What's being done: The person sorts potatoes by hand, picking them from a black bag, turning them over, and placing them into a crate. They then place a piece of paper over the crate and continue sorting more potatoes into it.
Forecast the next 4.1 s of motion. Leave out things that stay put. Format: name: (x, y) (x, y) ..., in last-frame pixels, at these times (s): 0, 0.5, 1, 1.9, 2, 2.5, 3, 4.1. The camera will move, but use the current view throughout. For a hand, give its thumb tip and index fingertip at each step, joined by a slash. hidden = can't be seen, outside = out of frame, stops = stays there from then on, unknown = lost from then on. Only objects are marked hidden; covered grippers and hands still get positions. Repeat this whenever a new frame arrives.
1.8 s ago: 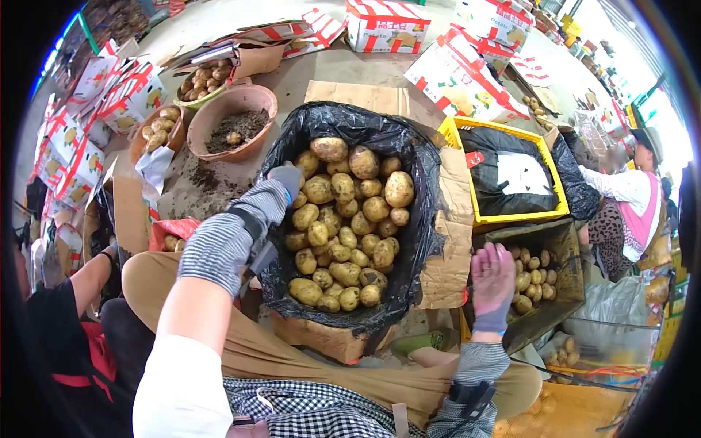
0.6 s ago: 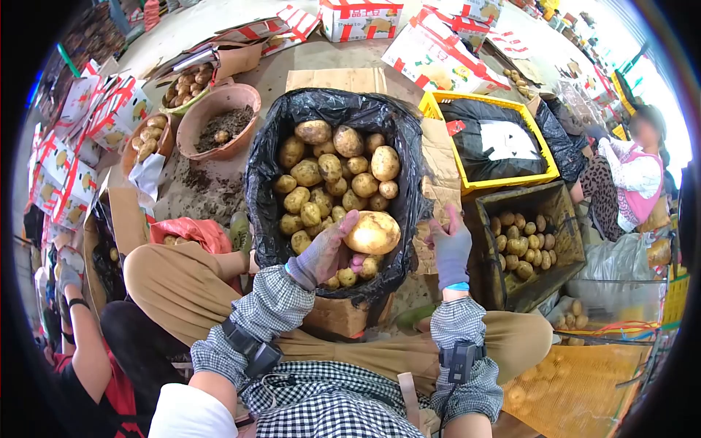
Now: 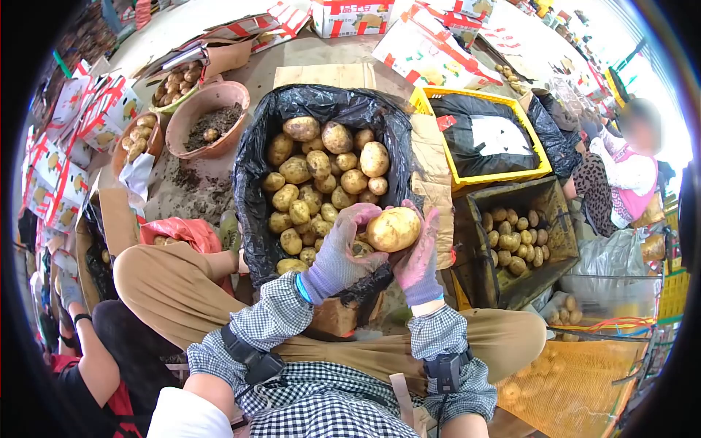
large oval yellow potato: (393, 229) (424, 233) hidden hidden hidden hidden hidden hidden
yellow potato: hidden hidden (303, 205) (453, 218) (574, 264) hidden hidden hidden
yellow potato: hidden hidden hidden hidden hidden (352, 230) (427, 240) (507, 271)
oval yellow potato: (366, 222) (366, 222) (366, 222) (366, 222) (366, 222) (366, 222) (366, 222) (378, 214)
left hand: (386, 259)/(378, 216) (403, 276)/(409, 263) (311, 216)/(299, 198) (354, 191)/(349, 171) (329, 214)/(332, 192) (350, 221)/(353, 235) (322, 212)/(325, 198) (381, 213)/(379, 202)
right hand: (446, 215)/(407, 201) (459, 219)/(422, 215) (475, 219)/(471, 211) (451, 228)/(470, 202) (568, 269)/(572, 257) (605, 344)/(623, 323) (444, 225)/(432, 215) (547, 252)/(533, 224)

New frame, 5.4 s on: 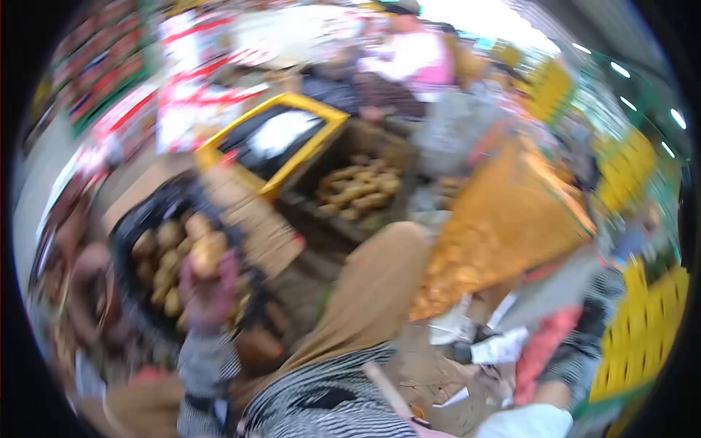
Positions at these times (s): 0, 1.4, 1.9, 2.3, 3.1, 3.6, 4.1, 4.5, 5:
oval yellow potato: (207, 254) (222, 285) (215, 271) (219, 272) (326, 194) hidden hidden hidden hidden
left hand: (186, 260)/(218, 245) (213, 283)/(202, 270) (214, 285)/(193, 260) (220, 283)/(207, 265) (195, 326)/(193, 319) (214, 326)/(199, 314) (209, 288)/(195, 274) (214, 298)/(193, 268) (217, 297)/(191, 266)
right hand: (635, 208)/(649, 199) (220, 293)/(215, 267) (225, 284)/(219, 253) (227, 283)/(218, 252) (326, 187)/(322, 186) (252, 225)/(253, 221) (222, 292)/(214, 266) (226, 287)/(215, 254) (225, 286)/(213, 260)

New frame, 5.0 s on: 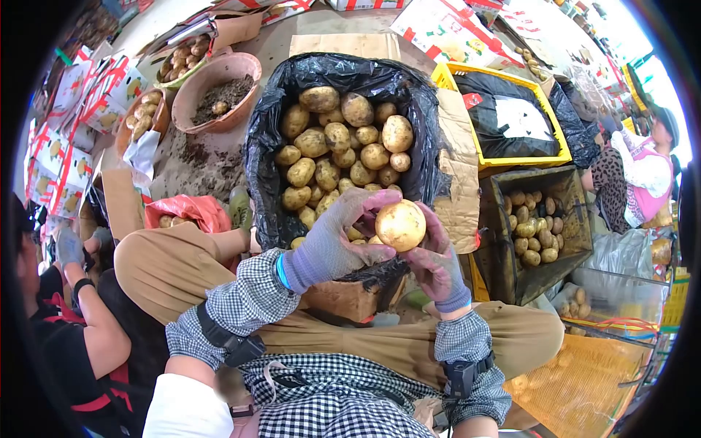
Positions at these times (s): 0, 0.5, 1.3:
left hand: (392, 257)/(393, 196) (392, 254)/(392, 202) (347, 237)/(353, 217)
right hand: (412, 254)/(414, 205) (404, 249)/(423, 203) (540, 233)/(530, 216)

